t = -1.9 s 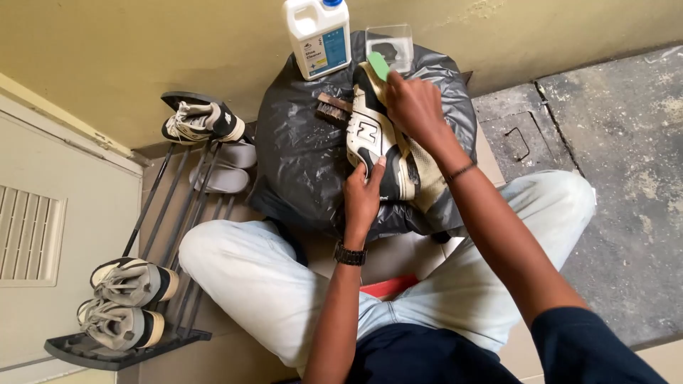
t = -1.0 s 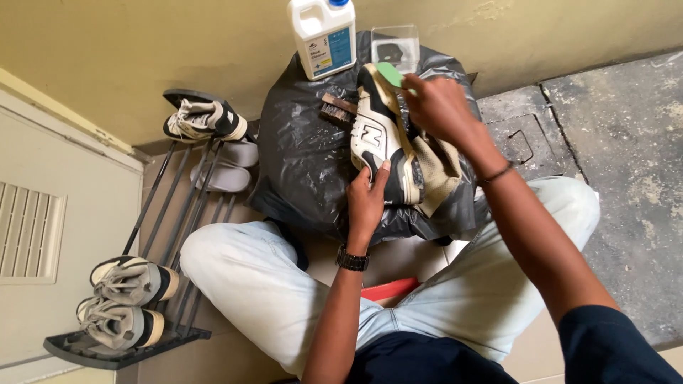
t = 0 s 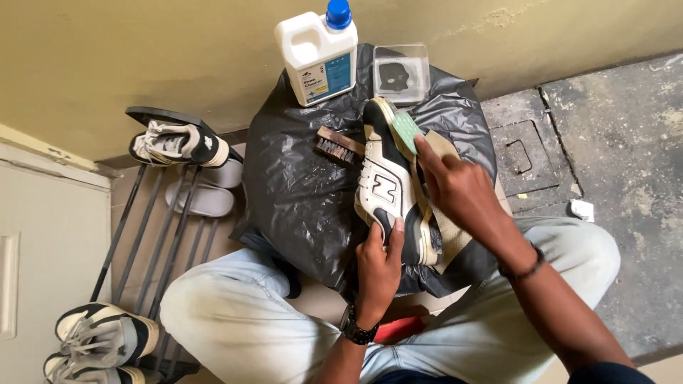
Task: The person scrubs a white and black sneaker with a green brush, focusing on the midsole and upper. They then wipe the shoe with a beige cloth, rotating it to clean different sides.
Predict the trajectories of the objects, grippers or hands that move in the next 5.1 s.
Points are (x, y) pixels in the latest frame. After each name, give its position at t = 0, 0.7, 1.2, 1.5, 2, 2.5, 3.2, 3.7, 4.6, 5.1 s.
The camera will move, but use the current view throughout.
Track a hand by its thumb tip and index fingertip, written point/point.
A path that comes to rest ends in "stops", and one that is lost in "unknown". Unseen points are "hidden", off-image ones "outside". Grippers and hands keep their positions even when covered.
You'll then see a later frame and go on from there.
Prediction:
green brush: (407, 131) (403, 116) (413, 138) (422, 158) (433, 195) (429, 191) (440, 235) (434, 237) (433, 222) (441, 244)
right hand: (427, 164)/(417, 146) (422, 146)/(413, 118) (434, 171)/(423, 146) (440, 192)/(433, 164) (457, 228)/(441, 207) (441, 227)/(436, 205) (453, 278)/(451, 247) (437, 278)/(441, 252) (437, 257)/(438, 234) (444, 281)/(445, 260)

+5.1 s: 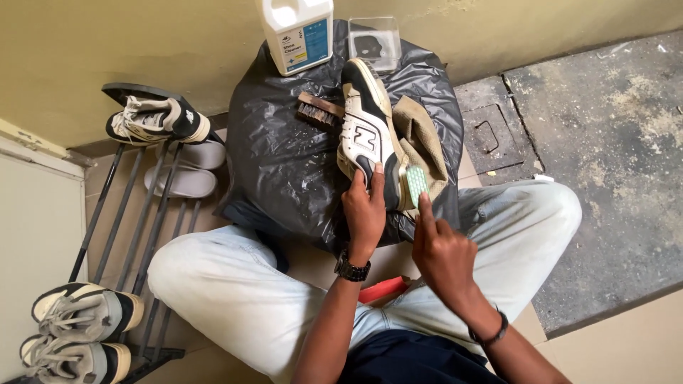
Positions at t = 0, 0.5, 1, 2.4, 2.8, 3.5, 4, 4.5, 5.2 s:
green brush: (416, 185) (419, 179) (419, 169) (423, 174) (416, 174) (407, 168) (412, 172) (414, 207) (415, 192)
right hand: (420, 219)/(420, 198) (420, 212)/(421, 192) (419, 202)/(420, 180) (425, 208)/(424, 187) (419, 211)/(417, 187) (413, 203)/(411, 180) (417, 205)/(419, 181) (417, 242)/(420, 217) (420, 227)/(423, 201)

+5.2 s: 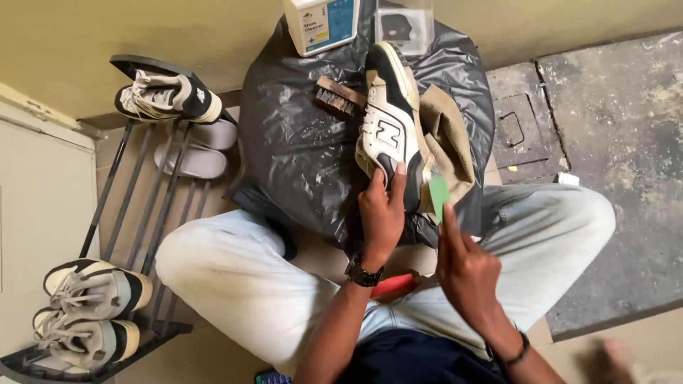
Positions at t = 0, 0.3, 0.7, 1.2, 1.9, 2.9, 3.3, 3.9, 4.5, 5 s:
white and black sneaker: (394, 129) (393, 128) (393, 128) (394, 130) (394, 126) (463, 189) (426, 168) (400, 169) (352, 124) (318, 107)
green brush: (439, 196) (433, 169) (436, 181) (424, 102) (427, 136) (524, 161) (485, 212) (460, 133) (402, 141) (385, 121)
left hand: (401, 170)/(391, 192) (399, 168)/(396, 187) (398, 170)/(395, 187) (395, 170)/(396, 185) (394, 165)/(396, 188) (518, 213)/(476, 224) (414, 170)/(412, 174) (375, 122)/(374, 149) (330, 80)/(331, 126) (281, 64)/(299, 106)
right hand: (441, 234)/(447, 208) (433, 206)/(436, 182) (439, 218)/(439, 194) (430, 133)/(428, 113) (430, 166)/(429, 144) (524, 216)/(529, 182) (486, 260)/(507, 237) (469, 190)/(476, 153) (407, 183)/(409, 151) (400, 167)/(393, 133)

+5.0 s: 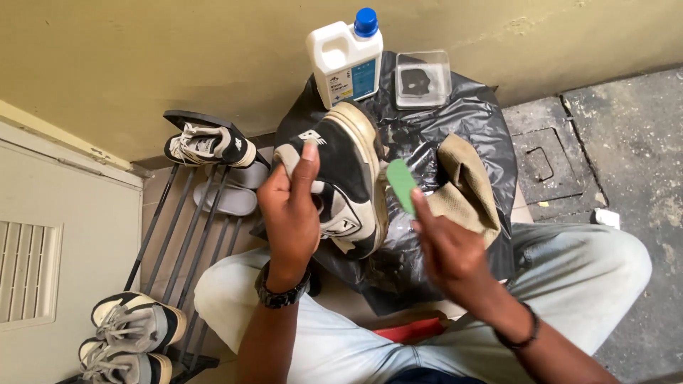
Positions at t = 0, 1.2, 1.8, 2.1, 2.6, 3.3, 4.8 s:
white and black sneaker: (341, 179) (338, 153) (340, 160) (345, 162) (340, 161) (338, 165) (348, 152)
green brush: (402, 185) (434, 63) (396, 143) (391, 110) (395, 176) (394, 171) (392, 96)
left hand: (310, 145)/(324, 178) (312, 125)/(330, 126) (314, 137)/(295, 178) (323, 143)/(337, 136) (313, 139)/(326, 167) (315, 143)/(310, 177) (352, 183)/(316, 213)
right hand: (417, 225)/(410, 197) (449, 91)/(449, 69) (408, 188)/(410, 162) (407, 163)/(407, 132) (406, 215)/(401, 189) (405, 214)/(407, 189) (415, 154)/(415, 121)

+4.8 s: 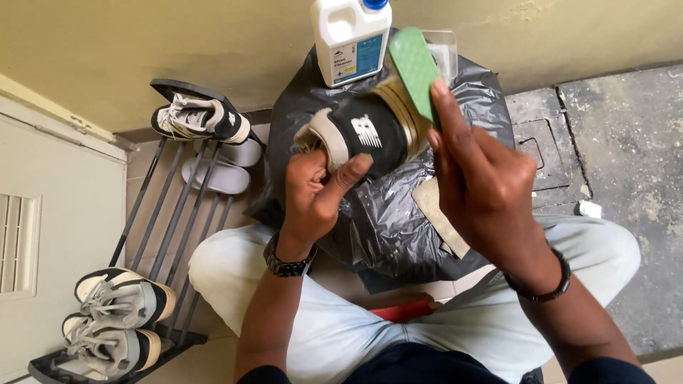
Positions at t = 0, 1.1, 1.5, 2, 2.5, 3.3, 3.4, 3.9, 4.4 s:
white and black sneaker: (363, 130) (366, 169) (375, 175) (363, 170) (354, 158) (357, 157) (357, 156) (354, 155) (363, 159)
green brush: (415, 71) (438, 176) (427, 127) (413, 125) (400, 116) (409, 118) (416, 158) (407, 131) (413, 110)
left hand: (366, 163)/(324, 193) (370, 201)/(358, 220) (391, 206)/(356, 232) (380, 192)/(364, 214) (367, 178)/(340, 211) (350, 168)/(320, 208) (351, 169)/(317, 207) (337, 161)/(315, 200) (355, 164)/(334, 203)
right hand: (433, 135)/(440, 99) (447, 228)/(455, 196) (437, 187)/(443, 146) (429, 183)/(436, 146) (414, 172)/(421, 138) (420, 175)/(430, 142) (422, 209)/(433, 181) (417, 186)/(426, 157) (424, 168)/(430, 131)

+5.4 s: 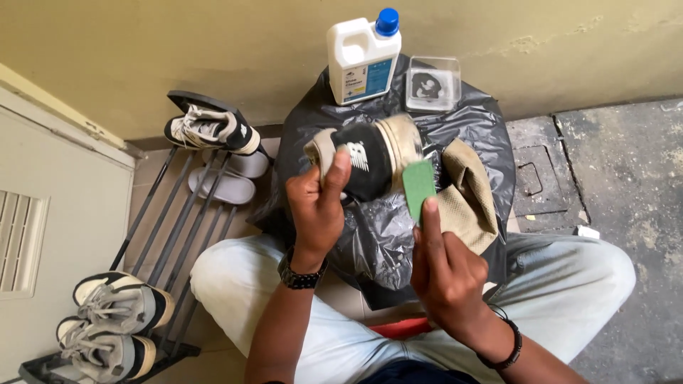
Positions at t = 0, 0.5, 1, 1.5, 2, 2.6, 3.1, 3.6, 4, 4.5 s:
white and black sneaker: (365, 158) (344, 150) (367, 166) (369, 169) (365, 209) (361, 203) (363, 208) stops
green brush: (419, 189) (401, 160) (411, 106) (405, 175) (400, 186) (389, 185) (368, 145) (366, 147) (386, 209) (372, 159)
left hand: (343, 159)/(323, 199) (318, 146)/(322, 190) (336, 119)/(351, 159) (318, 88)/(336, 101) (333, 127)/(341, 142) (338, 130)/(346, 145) (326, 150)/(333, 160) (332, 149)/(336, 159) (330, 152)/(334, 166) (329, 151)/(334, 157)
right hand: (417, 231)/(430, 209) (409, 206)/(411, 175) (420, 164)/(424, 124) (423, 219)/(417, 187) (418, 225)/(409, 196) (400, 220)/(396, 193) (382, 170)/(378, 157) (377, 173)/(375, 157) (404, 248)/(398, 210) (384, 186)/(382, 170)

